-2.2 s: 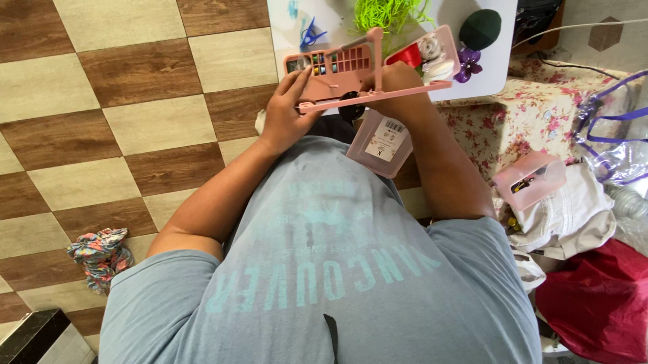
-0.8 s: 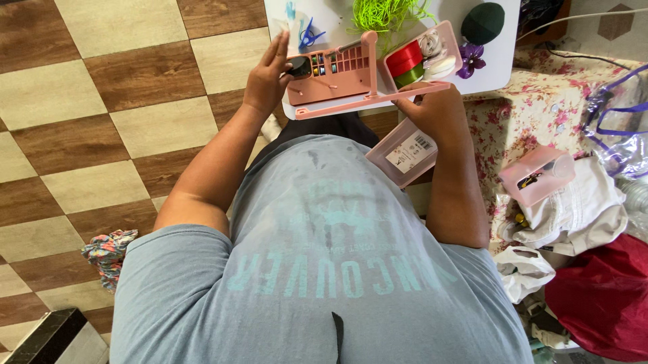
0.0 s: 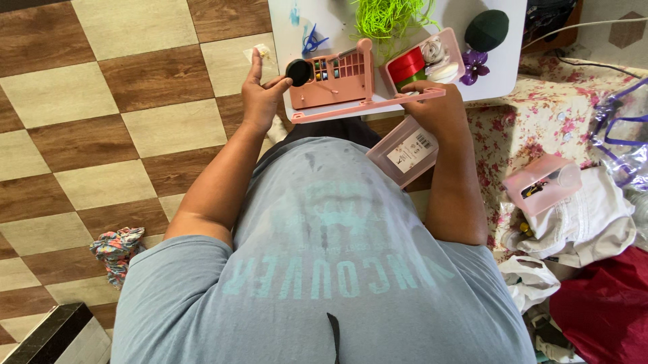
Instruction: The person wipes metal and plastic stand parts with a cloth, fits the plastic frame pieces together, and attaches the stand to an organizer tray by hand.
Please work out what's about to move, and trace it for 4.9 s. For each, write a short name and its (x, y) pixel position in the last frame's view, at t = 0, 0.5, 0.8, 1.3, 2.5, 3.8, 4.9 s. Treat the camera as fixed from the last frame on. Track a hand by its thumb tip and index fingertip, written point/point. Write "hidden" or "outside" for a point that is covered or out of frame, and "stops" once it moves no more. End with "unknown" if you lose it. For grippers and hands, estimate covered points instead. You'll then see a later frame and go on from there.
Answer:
pink plastic lid with label: (405, 152) (436, 191) (409, 188) (434, 161) (427, 137) (410, 136) (419, 118)
black round spool: (298, 73) (302, 132) (364, 129) (419, 100) (466, 22) stops
small clear plastic bag: (257, 53) (273, 125) (313, 109) (385, 82) (384, 77) (359, 82) (359, 66)
left hand: (287, 80)/(252, 49) (283, 136)/(257, 112) (348, 131)/(332, 100) (400, 104)/(385, 75) (366, 78)/(365, 73) (341, 85)/(330, 76) (303, 29)/(309, 28)
right hand: (404, 97)/(405, 89) (425, 129)/(420, 126) (386, 135)/(381, 132) (428, 102)/(425, 107) (402, 80)/(398, 80) (370, 79)/(371, 81) (377, 77)/(378, 78)

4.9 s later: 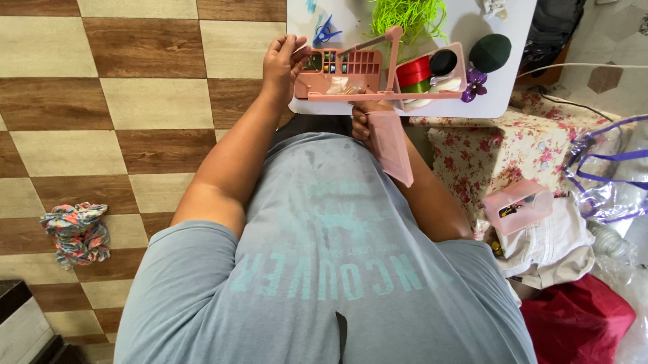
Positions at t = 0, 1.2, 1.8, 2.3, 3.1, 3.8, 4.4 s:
pink plastic lid with label: (391, 148) (389, 131) (380, 153) (400, 163) (388, 153) (386, 156) (384, 158)
small clear plastic bag: (339, 86) (328, 82) (321, 90) (301, 57) (305, 64) stops
left hand: (289, 36)/(295, 37) (310, 83)/(315, 75) (312, 93)/(312, 89) (296, 61)/(296, 58) (298, 57)/(308, 40) (304, 53)/(307, 52) (301, 57)/(310, 52)
right hand: (356, 100)/(357, 101) (376, 92)/(342, 89) (342, 103)/(330, 92) (370, 103)/(369, 114) (376, 93)/(364, 94) (373, 98)/(367, 101) (376, 104)/(368, 101)

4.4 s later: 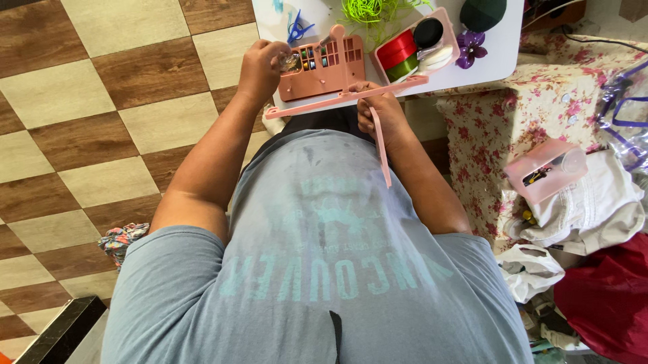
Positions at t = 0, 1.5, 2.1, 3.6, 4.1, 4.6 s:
pink plastic lid with label: (381, 146) (384, 144) (392, 133) (421, 154) (495, 49) outside
small clear plastic bag: (288, 62) (278, 57) (268, 56) (444, 104) (536, 4) outside
left hand: (279, 57)/(287, 49) (273, 53)/(275, 47) (264, 54)/(265, 48) (430, 114)/(432, 101) (482, 62)/(481, 41) (473, 58)/(466, 55)
right hand: (362, 90)/(353, 89) (366, 81)/(357, 87) (386, 78)/(375, 85) (448, 116)/(431, 108) (531, 19)/(519, 21) outside

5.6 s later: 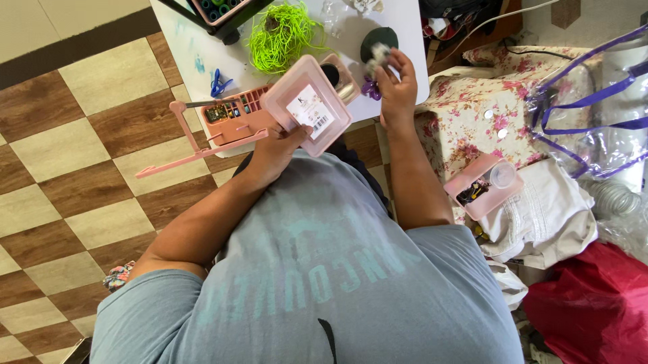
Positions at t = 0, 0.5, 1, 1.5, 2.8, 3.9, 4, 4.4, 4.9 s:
pink plastic lid with label: (307, 106) (297, 117) (281, 14) outside outside outside outside outside (335, 3)
small clear plastic bag: (379, 57) (312, 42) stops
pink box of thread spools: (221, 9) (221, 9) (221, 9) (221, 9) (221, 9) outside outside outside (325, 4)
left hand: (307, 127)/(311, 118) (304, 138)/(308, 142) (263, 146)/(263, 131) (217, 168)/(222, 164) (222, 166)/(224, 162) (206, 169)/(208, 165) (205, 167)/(210, 166) (201, 170)/(204, 167) (207, 260)/(208, 246)
right hand: (379, 73)/(392, 55) (296, 161)/(314, 83) (285, 37)/outside outside (253, 9)/outside outside outside outside outside

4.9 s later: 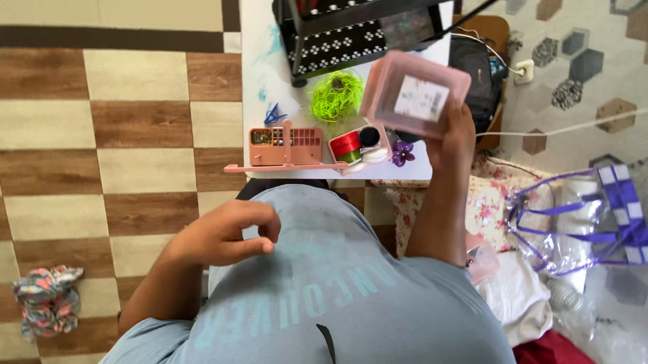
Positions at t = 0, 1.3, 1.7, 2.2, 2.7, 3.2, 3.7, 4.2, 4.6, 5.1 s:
pink plastic lid with label: (418, 98) (378, 260) (377, 208) (392, 172) (393, 71) (330, 40) (313, 39) (302, 34) stops
pink box of thread spools: (405, 95) (354, 177) (362, 163) (365, 149) (381, 72) (327, 47) (311, 46) (301, 40) stops
small clear plastic case: (407, 27) (407, 27) (407, 27) (407, 27) (407, 27) (407, 27) (407, 27) (398, 27) (381, 31) (366, 26)
left hand: (275, 253)/(269, 242) (296, 191)/(300, 129) (338, 213)/(309, 128) (342, 189)/(303, 116) (330, 180)/(323, 145) (273, 173)/(264, 157) (264, 168)/(263, 157) (265, 169)/(265, 163) (266, 166)/(265, 160) (262, 157)/(262, 151)
right hand: (455, 101)/(444, 96) (404, 230)/(408, 149) (380, 188)/(395, 152) (354, 215)/(444, 178) (374, 100)/(386, 61) (335, 65)/(325, 12) (321, 75)/(314, 39) (380, 39)/(417, 9) (376, 31)/outside (342, 37)/(370, 14)

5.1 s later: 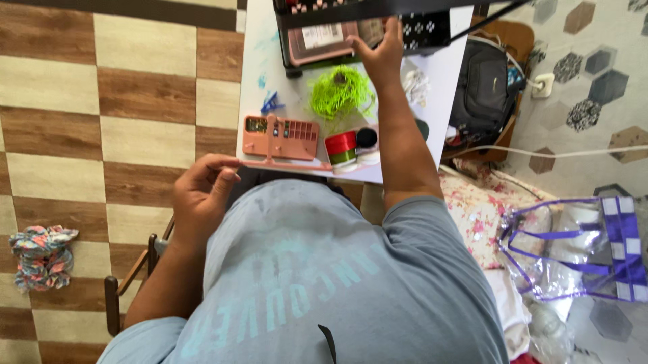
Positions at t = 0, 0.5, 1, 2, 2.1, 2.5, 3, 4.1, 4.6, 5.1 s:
black round spool: (367, 138) (367, 138) (367, 138) (403, 122) (427, 98) hidden hidden hidden hidden hidden
open pink box of ribbon rolls: (354, 149) (354, 149) (354, 149) (381, 131) (402, 106) (390, 42) (392, 9) (384, 7) (381, 38) hidden
small clear plastic case: (372, 31) hidden hidden hidden hidden hidden (347, 11) (347, 11) (347, 11) hidden
left hand: (232, 171)/(235, 162) (167, 136)/(176, 135) (182, 127)/(184, 126) (177, 114)/(183, 116) (178, 115)/(184, 117) (183, 120)/(190, 122) (186, 120)/(192, 120) (196, 117)/(202, 118) (199, 117)/(205, 121) (187, 132)/(192, 134)
right hand: (345, 39)/(379, 16) (359, 55)/(392, 38) (363, 155)/(376, 154) (421, 144)/(406, 141) (436, 123)/(421, 120) (432, 53)/(420, 48) (439, 1)/(422, 9) (407, 16)/(412, 13) (398, 48)/(408, 44) (360, 140)/(362, 133)

